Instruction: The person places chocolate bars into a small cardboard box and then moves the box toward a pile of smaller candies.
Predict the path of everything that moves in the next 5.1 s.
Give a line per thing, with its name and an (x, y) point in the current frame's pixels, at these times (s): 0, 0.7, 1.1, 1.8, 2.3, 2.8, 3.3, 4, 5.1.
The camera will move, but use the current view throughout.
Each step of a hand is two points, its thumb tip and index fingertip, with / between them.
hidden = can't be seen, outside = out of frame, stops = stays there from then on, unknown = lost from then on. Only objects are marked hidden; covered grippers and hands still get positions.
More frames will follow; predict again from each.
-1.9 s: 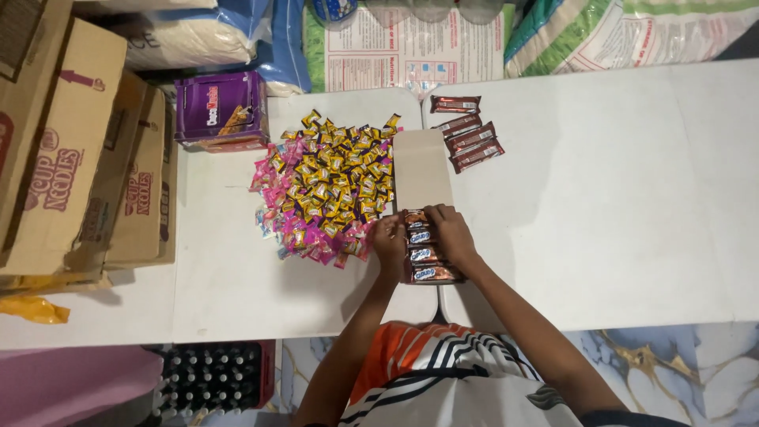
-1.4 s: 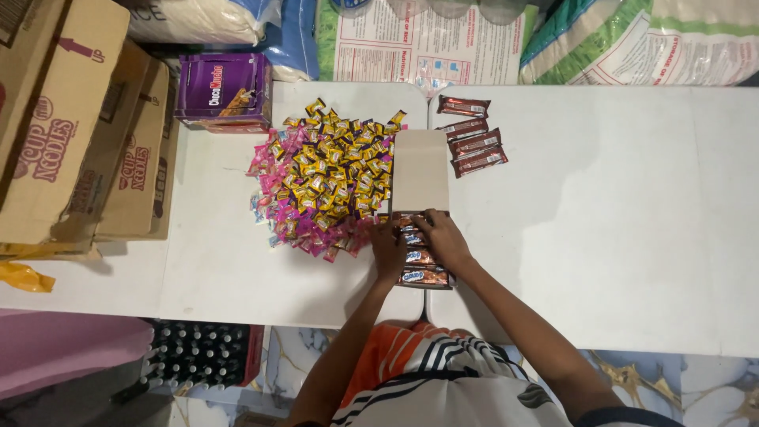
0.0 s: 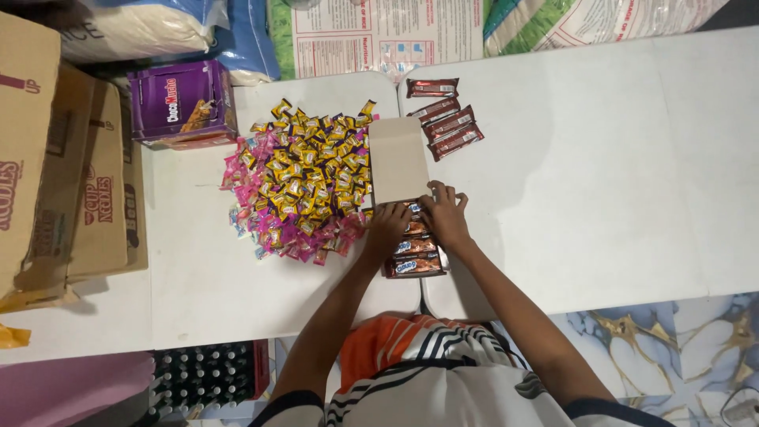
brown wrapped chocolate bar: (432, 88) (432, 88) (432, 88) (432, 88) (425, 88) (426, 124) (408, 137) (402, 171) (400, 216)
brown wrapped chocolate bar: (434, 110) (434, 110) (434, 110) (434, 110) (434, 110) (434, 110) (433, 116) (432, 158) (391, 263)
left hand: (404, 220)/(405, 215) (432, 246)/(413, 209) (428, 241)/(416, 209) (426, 134)/(430, 131) (422, 138)/(422, 131) (431, 131)/(422, 120) (415, 148)/(403, 143) (391, 162)/(405, 173) (394, 215)/(409, 219)
right hand: (422, 215)/(422, 203) (425, 218)/(419, 202) (425, 214)/(420, 203) (437, 105)/(434, 89) (433, 97)/(430, 76) (435, 131)/(428, 135) (430, 131)/(428, 114) (448, 187)/(448, 173) (400, 274)/(387, 259)

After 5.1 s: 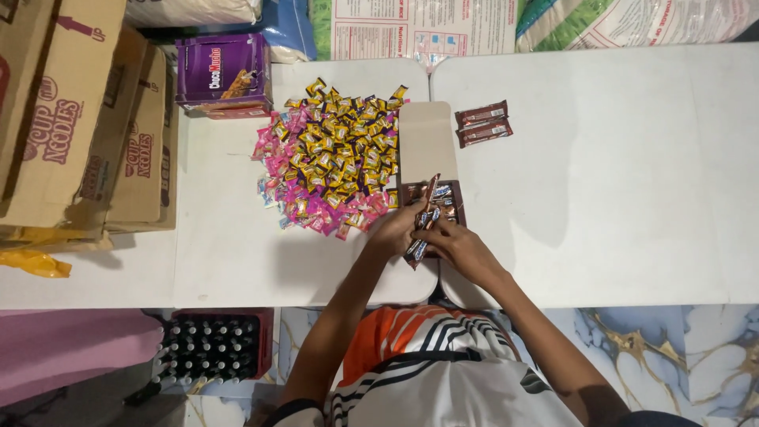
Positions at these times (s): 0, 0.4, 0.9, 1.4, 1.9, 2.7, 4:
brown wrapped chocolate bar: (428, 199) (415, 190) (421, 183) (422, 198) (430, 210) (431, 218) (432, 210)
brown wrapped chocolate bar: (421, 238) (423, 225) (431, 217) (434, 229) hidden hidden hidden
left hand: (423, 197)/(436, 203) (411, 191)/(424, 197) (421, 190)/(426, 180) (427, 211)/(417, 194) (430, 217)/(421, 209) (414, 241)/(409, 219) (457, 251)/(438, 221)
right hand: (428, 251)/(416, 235) (435, 233)/(430, 215) (435, 234)/(441, 211) (448, 246)/(436, 230) (443, 222)/(438, 215) (445, 232)/(442, 211) (453, 240)/(459, 215)

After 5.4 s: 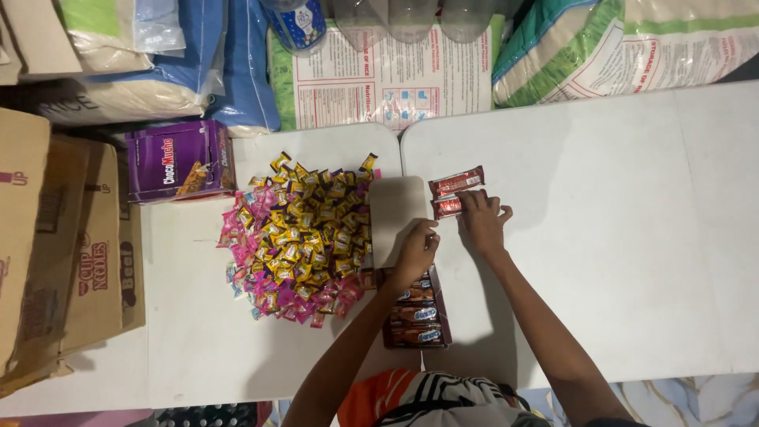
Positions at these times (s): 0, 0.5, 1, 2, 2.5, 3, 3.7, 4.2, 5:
brown wrapped chocolate bar: (457, 181) (457, 181) (457, 184) (442, 264) (400, 285) (391, 300) (397, 289) hidden hidden
brown wrapped chocolate bar: (454, 205) (448, 217) (439, 217) (416, 277) (384, 302) (352, 318) (343, 325) (376, 305) (398, 289)
left hand: (439, 236)/(436, 224) (438, 224)/(438, 220) (437, 218)/(443, 218) (416, 277)/(421, 264) (400, 300)/(395, 292) (356, 316)/(357, 303) (351, 323)/(337, 304) (392, 290)/(385, 280) (407, 321)/(398, 303)
right hand: (459, 219)/(461, 194) (452, 218)/(446, 219) (466, 197)/(460, 172) (452, 274)/(440, 263) (415, 297)/(408, 278) (399, 305)/(399, 281) (409, 299)/(389, 284) (393, 325)/(377, 296) (399, 279)/(404, 262)

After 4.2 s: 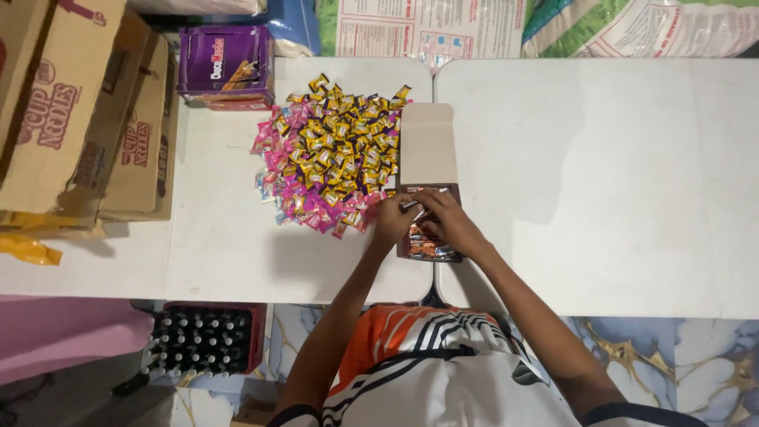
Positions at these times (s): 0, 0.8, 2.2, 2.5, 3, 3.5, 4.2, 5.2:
brown wrapped chocolate bar: (412, 206) (436, 188) (439, 202) stops
left hand: (421, 206)/(414, 199) (441, 221)/(435, 202) (446, 234)/(432, 202) (456, 237)/(435, 202) (447, 228)/(440, 198) (446, 230)/(438, 200) (446, 232)/(444, 205) (450, 274)/(449, 223)
right hand: (425, 226)/(415, 195) (431, 191)/(436, 181) (458, 200)/(462, 192) (451, 201)/(462, 190) (452, 200)/(459, 189) (467, 203)/(468, 192) (461, 216)/(465, 204) (459, 228)/(465, 211)

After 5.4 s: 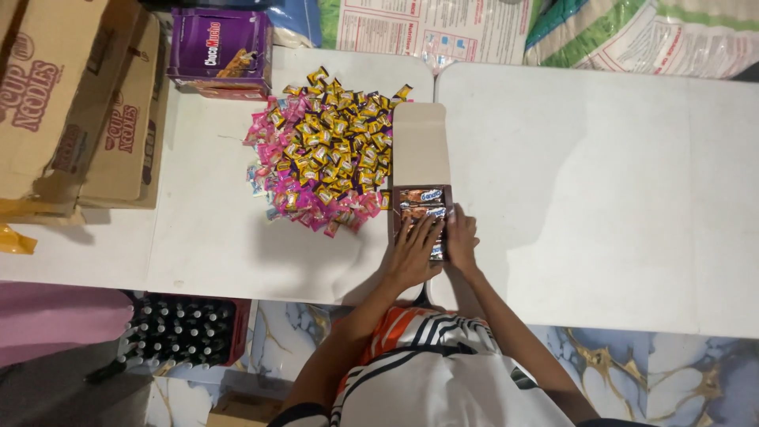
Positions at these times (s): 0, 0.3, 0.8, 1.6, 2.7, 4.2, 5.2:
brown Cloud 9 cardboard box: (421, 211) (423, 211) (423, 221) (422, 218) (422, 219) (433, 222) (450, 224)
left hand: (441, 268)/(440, 221) (407, 215)/(398, 197) (383, 231)/(396, 225) (401, 250)/(400, 253) (400, 250)/(383, 238) (414, 256)/(407, 256) (414, 220)/(412, 212)
right hand: (453, 216)/(458, 204) (469, 167)/(447, 174) (464, 191)/(447, 200) (462, 253)/(459, 251) (449, 248)/(455, 259) (464, 250)/(467, 244) (468, 235)/(483, 223)

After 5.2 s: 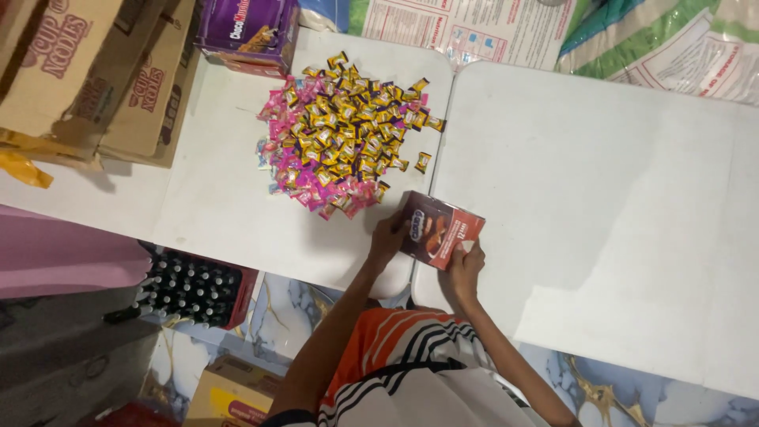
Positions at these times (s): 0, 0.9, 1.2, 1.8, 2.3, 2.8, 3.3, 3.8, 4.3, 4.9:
brown Cloud 9 cardboard box: (440, 231) (238, 63) (211, 13) outside outside stops
left hand: (408, 221)/(408, 213) (220, 97)/(224, 90) (191, 39)/(197, 37) (186, 19)/(187, 12) (192, 28)/(184, 22) (294, 123)/(288, 101) (308, 136)/(292, 104) (313, 132)/(296, 113) (309, 159)/(300, 120) (296, 168)/(290, 143)
right hand: (458, 245)/(477, 236) (278, 89)/(299, 65) (243, 32)/(265, 14) (242, 41)/(257, 6) (244, 44)/(254, 5) (317, 101)/(330, 78) (318, 154)/(333, 119) (313, 154)/(333, 118) (299, 176)/(314, 135) (315, 181)/(315, 145)

